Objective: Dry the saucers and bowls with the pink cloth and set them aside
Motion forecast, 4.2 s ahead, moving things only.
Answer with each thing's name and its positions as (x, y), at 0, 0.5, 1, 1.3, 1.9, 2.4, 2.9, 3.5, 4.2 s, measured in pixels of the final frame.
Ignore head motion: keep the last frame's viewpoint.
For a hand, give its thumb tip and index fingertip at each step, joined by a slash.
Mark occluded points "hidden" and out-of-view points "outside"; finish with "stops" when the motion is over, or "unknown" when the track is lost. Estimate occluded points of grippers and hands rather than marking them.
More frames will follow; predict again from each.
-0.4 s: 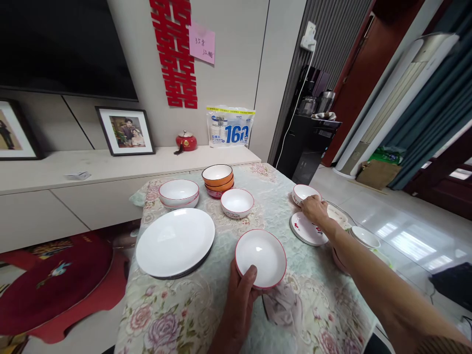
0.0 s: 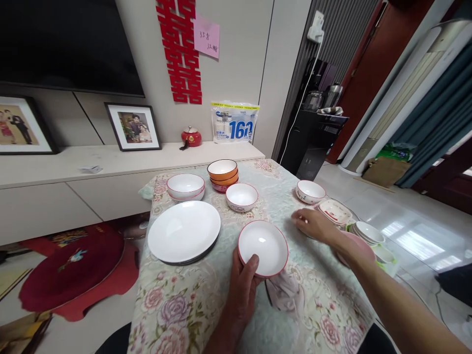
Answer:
white bowl with red rim: (263, 249) (256, 249) (263, 252) (267, 256) (264, 254) (258, 255) (256, 253) (253, 249) (252, 249)
pink cloth: (284, 293) (290, 280) (267, 243) (264, 255) (260, 260) (261, 256) (262, 284) hidden hidden
left hand: (257, 254)/(249, 238) (256, 261)/(237, 238) (274, 269)/(252, 237) (263, 264)/(249, 239) (257, 264)/(245, 239) (259, 265)/(241, 238) (248, 261)/(236, 238) (254, 261)/(232, 239) (255, 262)/(233, 238)
right hand: (295, 221)/(291, 223) (296, 276)/(292, 285) (272, 253)/(262, 246) (265, 267)/(254, 266) (261, 267)/(247, 251) (262, 268)/(252, 271) (259, 296)/(242, 273) (251, 274)/(248, 279) (252, 276)/(249, 282)

